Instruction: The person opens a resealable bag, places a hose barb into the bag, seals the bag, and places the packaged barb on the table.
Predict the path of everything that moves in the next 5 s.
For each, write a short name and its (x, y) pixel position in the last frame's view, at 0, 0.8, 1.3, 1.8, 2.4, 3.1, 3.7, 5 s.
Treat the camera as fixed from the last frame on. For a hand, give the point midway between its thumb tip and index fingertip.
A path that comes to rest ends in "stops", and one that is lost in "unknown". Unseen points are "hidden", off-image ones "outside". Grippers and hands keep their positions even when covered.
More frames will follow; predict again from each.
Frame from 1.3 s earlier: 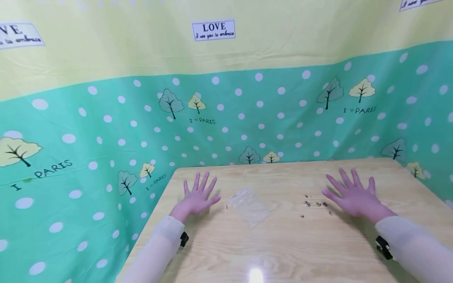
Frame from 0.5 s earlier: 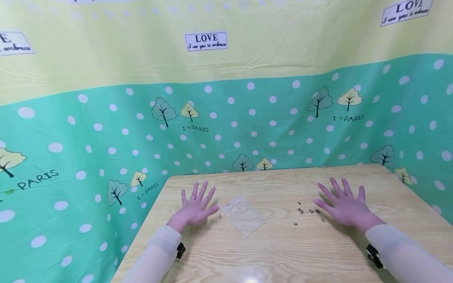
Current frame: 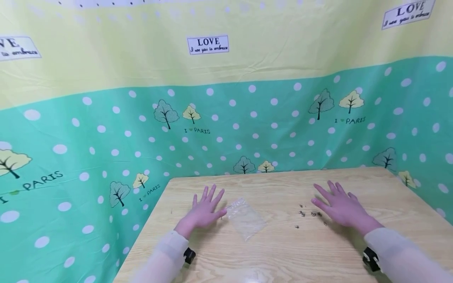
clear resealable plastic bag: (246, 219) (249, 218) (252, 223) (257, 226) (257, 230) (260, 228) (264, 227) (265, 225)
left hand: (221, 201) (247, 219) (244, 234) (254, 235) (248, 230) (250, 225) (258, 238) (264, 231)
right hand: (313, 194) (281, 199) (266, 210) (268, 222) (269, 224) (271, 231) (271, 231) (269, 228)

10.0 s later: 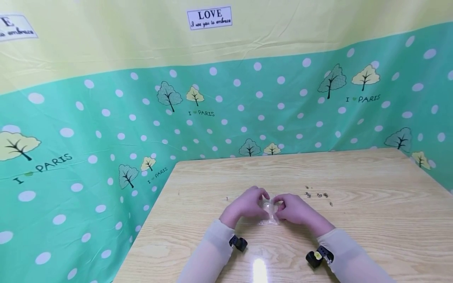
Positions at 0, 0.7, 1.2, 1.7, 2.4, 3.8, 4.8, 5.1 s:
right hand: (273, 212) (271, 209) (270, 210) (271, 212) (268, 210) (270, 218) (264, 215) (268, 214)

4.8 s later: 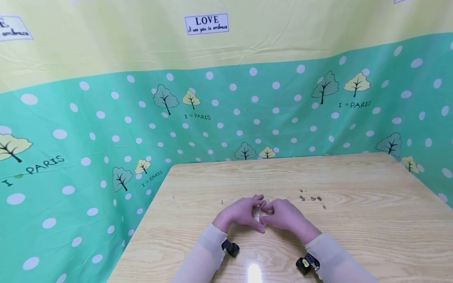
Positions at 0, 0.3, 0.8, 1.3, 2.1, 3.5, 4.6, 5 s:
small metal hose barb: (324, 207) (324, 207) (324, 207) (324, 207) (325, 208) (325, 208) (317, 203) (305, 205)
right hand: (259, 219) (263, 218) (271, 215) (323, 202) (324, 209) (326, 211) (318, 209) (306, 211)

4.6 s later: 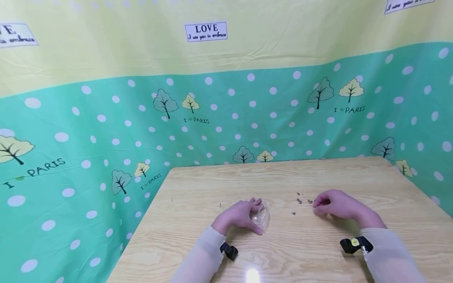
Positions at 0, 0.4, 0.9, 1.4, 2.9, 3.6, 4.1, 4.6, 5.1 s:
small metal hose barb: (314, 206) (301, 208) (291, 211) (282, 211) (272, 212) (267, 208) hidden hidden hidden
right hand: (315, 212) (302, 213) (292, 216) (282, 216) (272, 216) (266, 211) (269, 209) (301, 197) (318, 203)

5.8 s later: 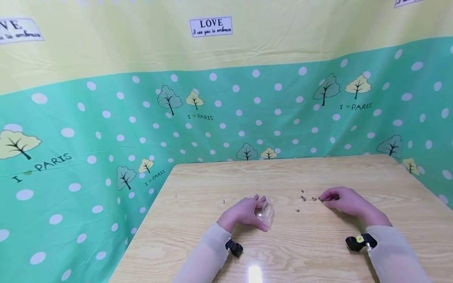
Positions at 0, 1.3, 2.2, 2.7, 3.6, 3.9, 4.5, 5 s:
small metal hose barb: (321, 199) (322, 204) (322, 202) (303, 201) (276, 207) (273, 208) (273, 207) (269, 205)
right hand: (323, 203) (323, 206) (323, 205) (304, 206) (276, 211) (273, 212) (273, 210) (270, 208)

